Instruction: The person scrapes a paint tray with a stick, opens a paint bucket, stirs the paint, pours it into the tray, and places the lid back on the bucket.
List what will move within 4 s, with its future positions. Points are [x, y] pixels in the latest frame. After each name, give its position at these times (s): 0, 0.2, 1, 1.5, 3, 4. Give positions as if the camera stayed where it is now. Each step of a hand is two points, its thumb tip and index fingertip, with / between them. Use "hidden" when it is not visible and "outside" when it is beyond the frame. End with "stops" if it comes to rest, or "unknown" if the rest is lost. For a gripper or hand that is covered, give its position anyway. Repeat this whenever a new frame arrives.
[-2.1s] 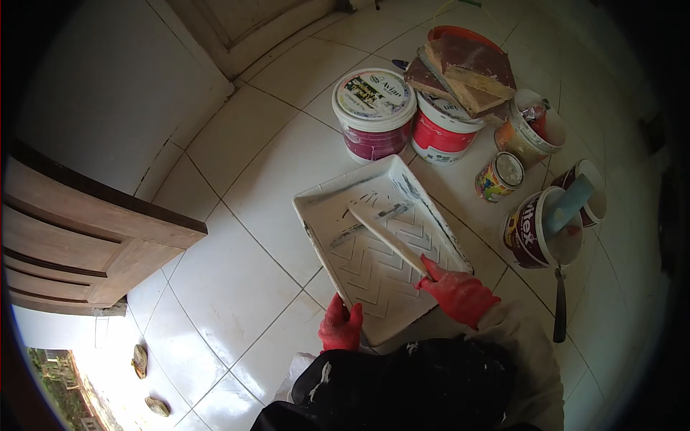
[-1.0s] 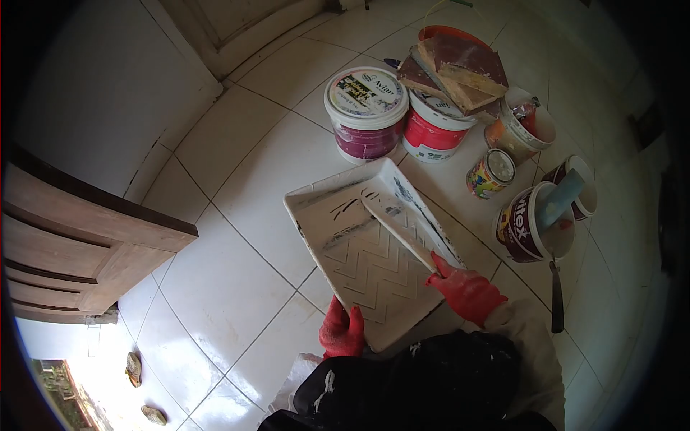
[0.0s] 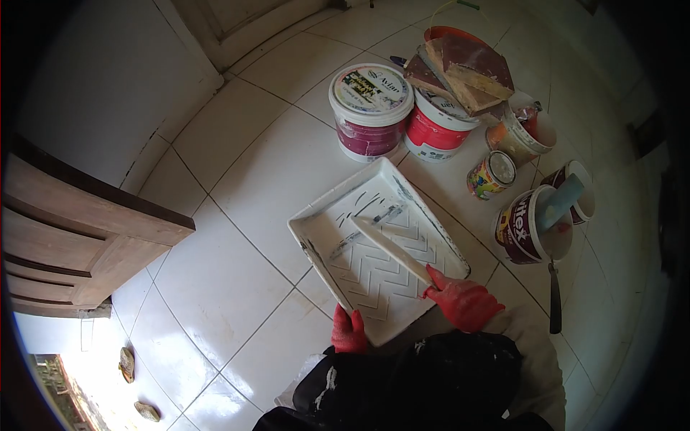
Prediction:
paint-covered wooden stirring stick: [397, 253] [390, 245] [396, 252] [396, 252] [396, 252] [417, 257]
purple and white paint bucket: [371, 123] [371, 123] [373, 125] [300, 161] [290, 143] [277, 154]
round white printed bucket lid: [371, 91] [371, 91] [373, 87] [289, 126] [247, 281] [247, 281]
left hand: [358, 314]/[345, 298] [354, 316]/[338, 300] [344, 93]/[339, 106] [267, 147]/[258, 146] [225, 246]/[204, 227] [242, 140]/[238, 138]
right hand: [430, 294]/[432, 268] [420, 284]/[425, 256] [403, 103]/[405, 105] [318, 116]/[333, 124] [322, 148]/[342, 154] [457, 294]/[463, 274]

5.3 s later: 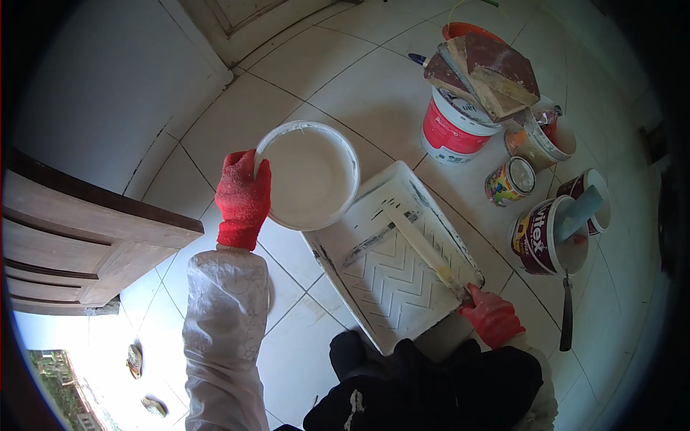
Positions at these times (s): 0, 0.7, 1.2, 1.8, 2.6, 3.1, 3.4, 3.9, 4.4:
paint-covered wooden stirring stick: [429, 256] [431, 255] [431, 255] [431, 255] [453, 246] [381, 148] [364, 181] [370, 190] [374, 170]
purple and white paint bucket: [306, 177] [315, 177] [316, 156] [314, 136] [322, 150] [338, 164] [333, 164] [337, 165] [340, 167]
left hand: [266, 163]/[258, 152] [278, 165]/[272, 149] [286, 135]/[278, 121] [285, 152]/[281, 140] [280, 152]/[274, 134] [304, 160]/[297, 134] [298, 164]/[291, 136] unknown
right hand: [464, 305]/[471, 279] [356, 166]/[359, 166] [358, 155]/[368, 156] [354, 174]/[358, 179] [490, 298]/[487, 268] [417, 176]/[406, 151] [393, 191]/[387, 168] [409, 200]/[385, 169] [401, 185]/[398, 166]

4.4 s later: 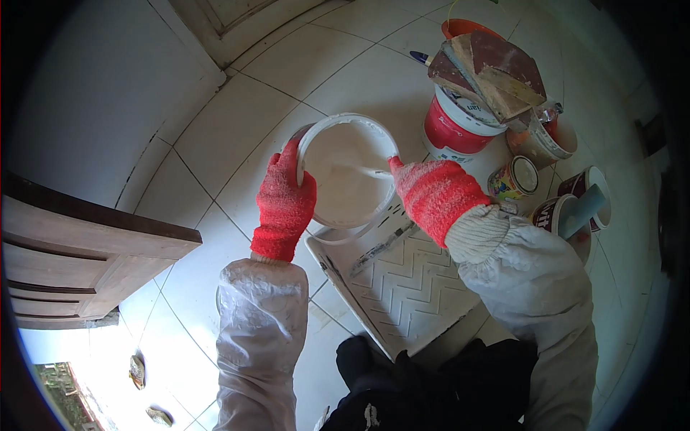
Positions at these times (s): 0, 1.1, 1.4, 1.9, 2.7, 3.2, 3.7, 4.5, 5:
paint-covered wooden stirring stick: [381, 175] [318, 177] [281, 185] [254, 167] [233, 144] [258, 137] [402, 193] [405, 229] [409, 227]
purple and white paint bucket: [345, 172] [280, 171] [270, 171] [266, 175] [263, 182] [279, 181] [306, 188] [330, 190] [343, 191]
left hand: [304, 175]/[300, 144] [254, 199]/[240, 179] [246, 199]/[233, 181] [244, 201]/[232, 188] [246, 206]/[231, 197] [256, 213]/[239, 193] [284, 203]/[274, 159] [314, 209]/[340, 168] [345, 202]/[375, 168]
right hand: [410, 191]/[404, 170] [340, 169]/[314, 154] [314, 161]/[292, 146] [260, 165]/[256, 152] [233, 56]/[239, 81] [277, 44]/[285, 76] [460, 210]/[454, 198] [445, 262]/[440, 245] [453, 264]/[448, 239]

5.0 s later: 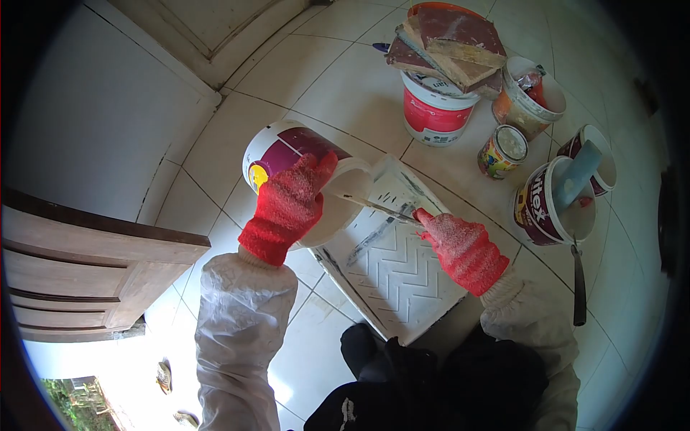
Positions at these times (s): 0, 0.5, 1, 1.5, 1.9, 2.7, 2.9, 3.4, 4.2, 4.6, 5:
paint-covered wooden stirring stick: [379, 208] [382, 216] [396, 224] [396, 200] [384, 199] [385, 222] [385, 245] [388, 262] [431, 254] [461, 256] [443, 249]
purple and white paint bucket: [307, 181] [308, 184] [312, 187] [313, 188] [312, 201] [317, 205] [318, 207] [315, 206] [309, 205] stops
left hand: [312, 191]/[332, 156] [308, 200]/[329, 163] [310, 204]/[332, 164] [316, 205]/[337, 165] [314, 201]/[331, 166] [314, 201]/[326, 163] [319, 201]/[328, 163] [309, 198]/[315, 160] [298, 194]/[307, 158] stops
right hand: [431, 240]/[421, 215] [430, 247]/[421, 222] [438, 257]/[439, 226] [452, 253]/[438, 212] [445, 241]/[427, 206] [431, 261]/[417, 226] [414, 270]/[409, 246] [426, 279]/[413, 267] [501, 302]/[485, 287] [518, 306]/[507, 288] [504, 291]/[493, 259]

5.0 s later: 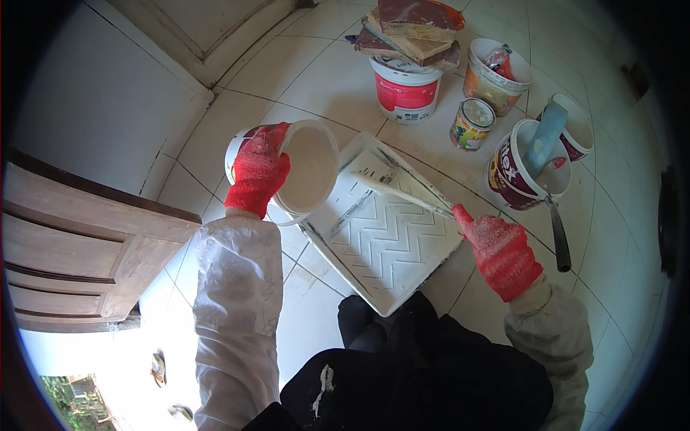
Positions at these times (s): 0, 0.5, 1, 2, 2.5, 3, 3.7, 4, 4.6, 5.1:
paint-covered wooden stirring stick: [410, 198] [403, 181] [398, 168] [424, 172] [418, 172] [337, 150] [349, 192] [359, 180] [416, 173] [409, 161]
left hand: [277, 156]/[284, 126] [278, 156]/[286, 127] [282, 156]/[286, 126] [284, 156]/[287, 124] [283, 156]/[286, 123] [278, 152]/[283, 124] [287, 147]/[281, 124] [288, 144]/[280, 124] [286, 139]/[278, 122] [287, 137]/[278, 122]
right hand: [477, 238]/[459, 205] [479, 207]/[450, 173] [486, 193]/[447, 162] [499, 188]/[485, 168] [507, 183]/[493, 181] [404, 182]/[382, 154] [399, 203]/[390, 210] [425, 197]/[414, 202] [514, 205]/[493, 200] [477, 177]/[465, 157]

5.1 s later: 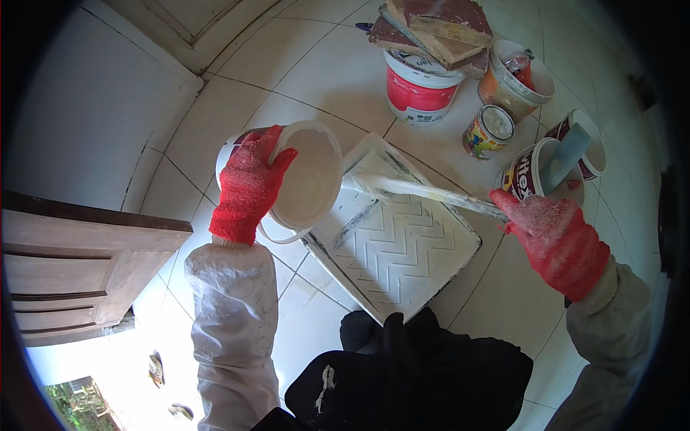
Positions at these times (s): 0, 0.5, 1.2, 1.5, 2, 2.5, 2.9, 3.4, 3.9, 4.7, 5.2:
paint-covered wooden stirring stick: [437, 194] [420, 193] [399, 180] [402, 177] [409, 187] [453, 203] [456, 204] [341, 148] [361, 210] [372, 207] [429, 200]
right hand: [509, 223]/[500, 199] [493, 209]/[480, 188] [448, 179]/[431, 162] [442, 173]/[425, 158] [489, 199]/[470, 180] [539, 218]/[527, 206] [558, 231]/[544, 227] [414, 175]/[389, 143] [396, 228]/[397, 224] [453, 238]/[439, 235] [524, 255]/[508, 246]

